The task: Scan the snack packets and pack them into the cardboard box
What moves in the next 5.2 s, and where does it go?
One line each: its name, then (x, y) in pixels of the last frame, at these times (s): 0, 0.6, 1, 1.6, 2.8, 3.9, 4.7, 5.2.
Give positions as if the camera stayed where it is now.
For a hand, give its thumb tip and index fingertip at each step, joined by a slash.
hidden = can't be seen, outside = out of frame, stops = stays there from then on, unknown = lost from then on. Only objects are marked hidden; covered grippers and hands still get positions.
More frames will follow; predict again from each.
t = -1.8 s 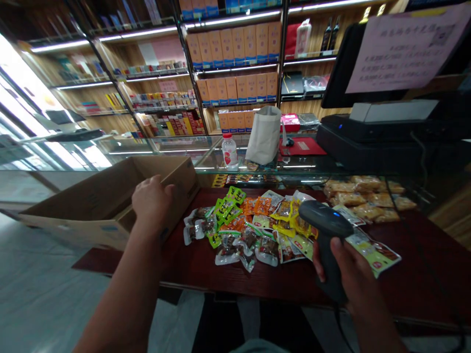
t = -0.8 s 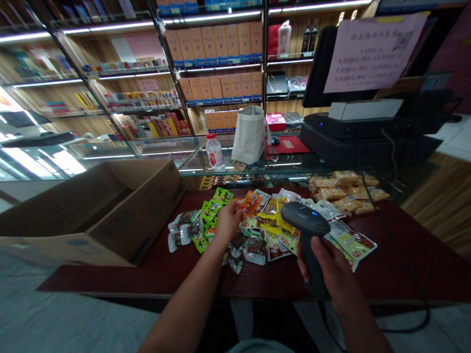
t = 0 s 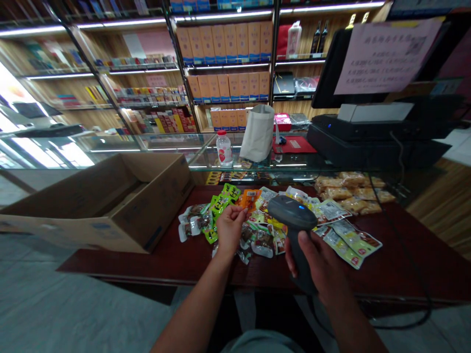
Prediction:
dark gray barcode scanner: (296, 227) (306, 228) (318, 227) (327, 228) (283, 224) (297, 224) (307, 226) (313, 228)
orange snack packet: (249, 201) (182, 168) (138, 184) hidden hidden hidden hidden hidden
orange snack packet: (243, 204) (243, 204) (243, 204) (247, 205) (240, 199) (131, 165) hidden hidden
left hand: (247, 209)/(242, 212) (176, 182)/(174, 182) (145, 184)/(137, 188) (250, 209)/(242, 202) (241, 205)/(232, 208) (128, 173)/(125, 177) (238, 206)/(245, 200) unknown
right hand: (297, 229)/(290, 250) (306, 230)/(297, 245) (319, 226)/(306, 242) (330, 228)/(316, 243) (285, 225)/(279, 248) (297, 225)/(289, 237) (309, 224)/(300, 240) (315, 226)/(303, 239)

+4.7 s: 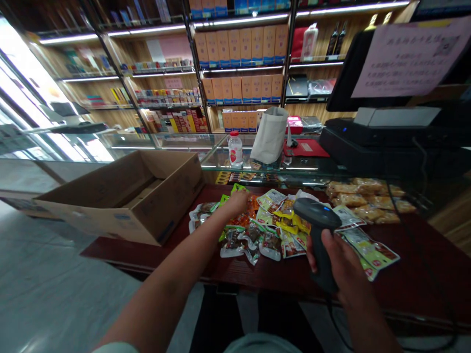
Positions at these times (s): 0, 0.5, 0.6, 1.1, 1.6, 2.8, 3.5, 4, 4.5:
dark gray barcode scanner: (319, 229) (326, 232) (325, 232) (313, 231) (308, 230) (303, 230) (326, 230) (335, 227) (349, 236)
orange snack packet: (252, 205) (253, 197) (254, 195) (258, 202) (258, 205) (259, 203) (151, 157) hidden hidden
right hand: (321, 228)/(311, 244) (328, 230)/(314, 242) (327, 230)/(314, 243) (314, 229)/(305, 249) (310, 230)/(301, 247) (303, 231)/(296, 245) (324, 230)/(314, 242) (335, 230)/(323, 238) (350, 236)/(336, 245)

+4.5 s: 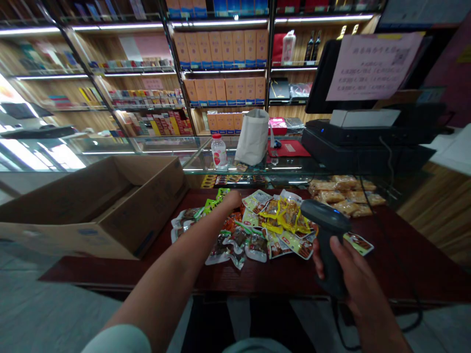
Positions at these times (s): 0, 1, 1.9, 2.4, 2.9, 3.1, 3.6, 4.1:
dark gray barcode scanner: (327, 234) (294, 230) (282, 228) (291, 230) (305, 231) (306, 228) (314, 234) (297, 224)
orange snack packet: (238, 213) (241, 206) (243, 205) (170, 172) hidden hidden hidden hidden
orange snack packet: hidden hidden hidden (230, 219) (230, 219) (230, 219) (233, 218) (261, 232)
right hand: (327, 234)/(315, 244) (292, 231)/(286, 246) (279, 231)/(278, 251) (288, 233)/(287, 251) (301, 230)/(296, 242) (304, 228)/(298, 244) (311, 234)/(306, 249) (283, 232)/(289, 239)

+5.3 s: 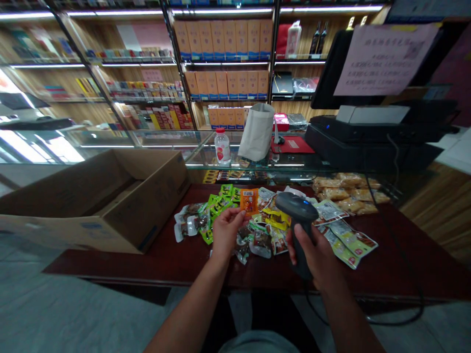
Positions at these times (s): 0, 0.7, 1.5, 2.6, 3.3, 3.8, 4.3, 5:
dark gray barcode scanner: (299, 223) (288, 225) (316, 227) (319, 228) (292, 235) (291, 234) (310, 231) (319, 234)
orange snack packet: (249, 201) (243, 199) (135, 182) hidden hidden hidden hidden hidden
orange snack packet: hidden hidden (226, 225) (236, 216) (251, 213) (248, 214) (138, 180) hidden
left hand: (250, 211)/(243, 212) (242, 208)/(240, 209) (125, 184)/(123, 185) (228, 216)/(226, 218) (248, 219)/(239, 220) (245, 219)/(237, 220) (130, 184)/(124, 185) (230, 218)/(230, 205)
right hand: (293, 223)/(291, 236) (288, 227)/(283, 249) (316, 227)/(307, 242) (321, 227)/(310, 243) (295, 238)/(288, 260) (292, 237)/(288, 258) (311, 231)/(301, 247) (323, 233)/(310, 247)

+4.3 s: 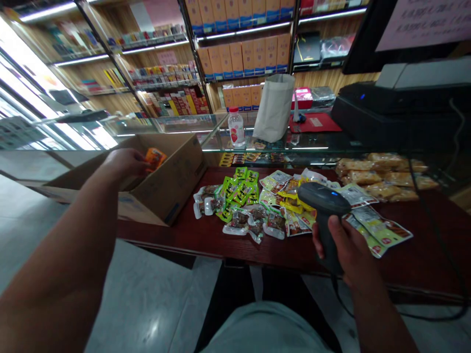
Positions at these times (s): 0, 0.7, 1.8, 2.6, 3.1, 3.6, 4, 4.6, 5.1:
dark gray barcode scanner: (325, 214) (336, 217) (323, 214) (296, 209) (294, 211) (318, 209) (334, 209) (345, 210) (343, 212)
orange snack packet: hidden hidden (240, 182) (252, 187) (253, 188) (134, 132) hidden hidden hidden
left hand: (150, 164)/(144, 164) (243, 199)/(243, 186) (240, 184)/(238, 182) (249, 195)/(242, 198) (249, 198)/(245, 199) (137, 149)/(134, 154) (150, 162)/(150, 160) (236, 202)/(242, 197) (225, 187)/(222, 176)
right hand: (327, 214)/(314, 229) (341, 216)/(324, 230) (325, 214)/(314, 233) (298, 211)/(291, 230) (296, 212)/(290, 233) (320, 207)/(308, 224) (338, 207)/(323, 218) (349, 207)/(332, 220) (347, 209)/(330, 221)

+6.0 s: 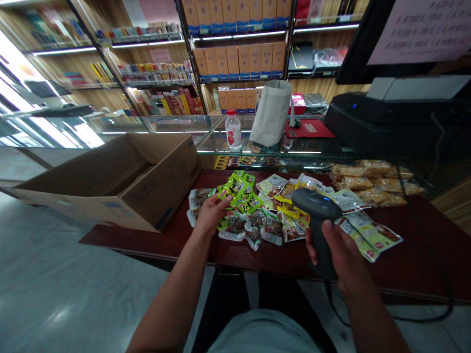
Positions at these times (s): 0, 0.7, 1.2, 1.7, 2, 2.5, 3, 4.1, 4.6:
dark gray barcode scanner: (319, 220) (290, 221) (294, 221) (316, 220) (319, 218) (322, 220) (310, 222) (297, 219) (295, 221)
lime green snack packet: (230, 189) (243, 186) (219, 172) (143, 174) hidden hidden hidden hidden hidden
lime green snack packet: hidden hidden (227, 188) (227, 188) (227, 188) (232, 192) (241, 179) (244, 182) (229, 173)
left hand: (236, 198)/(231, 196) (236, 189)/(234, 196) (209, 176)/(209, 181) (144, 157)/(136, 164) (211, 196)/(215, 197) (232, 203)/(227, 197) (238, 183)/(232, 179) (237, 185)/(236, 182) (222, 177)/(218, 177)
right hand: (321, 219)/(309, 232) (291, 226)/(289, 244) (294, 224)/(292, 241) (317, 220)/(312, 236) (319, 218)/(310, 227) (324, 220)/(317, 235) (314, 222)/(308, 241) (302, 222)/(297, 246) (300, 224)/(296, 246)

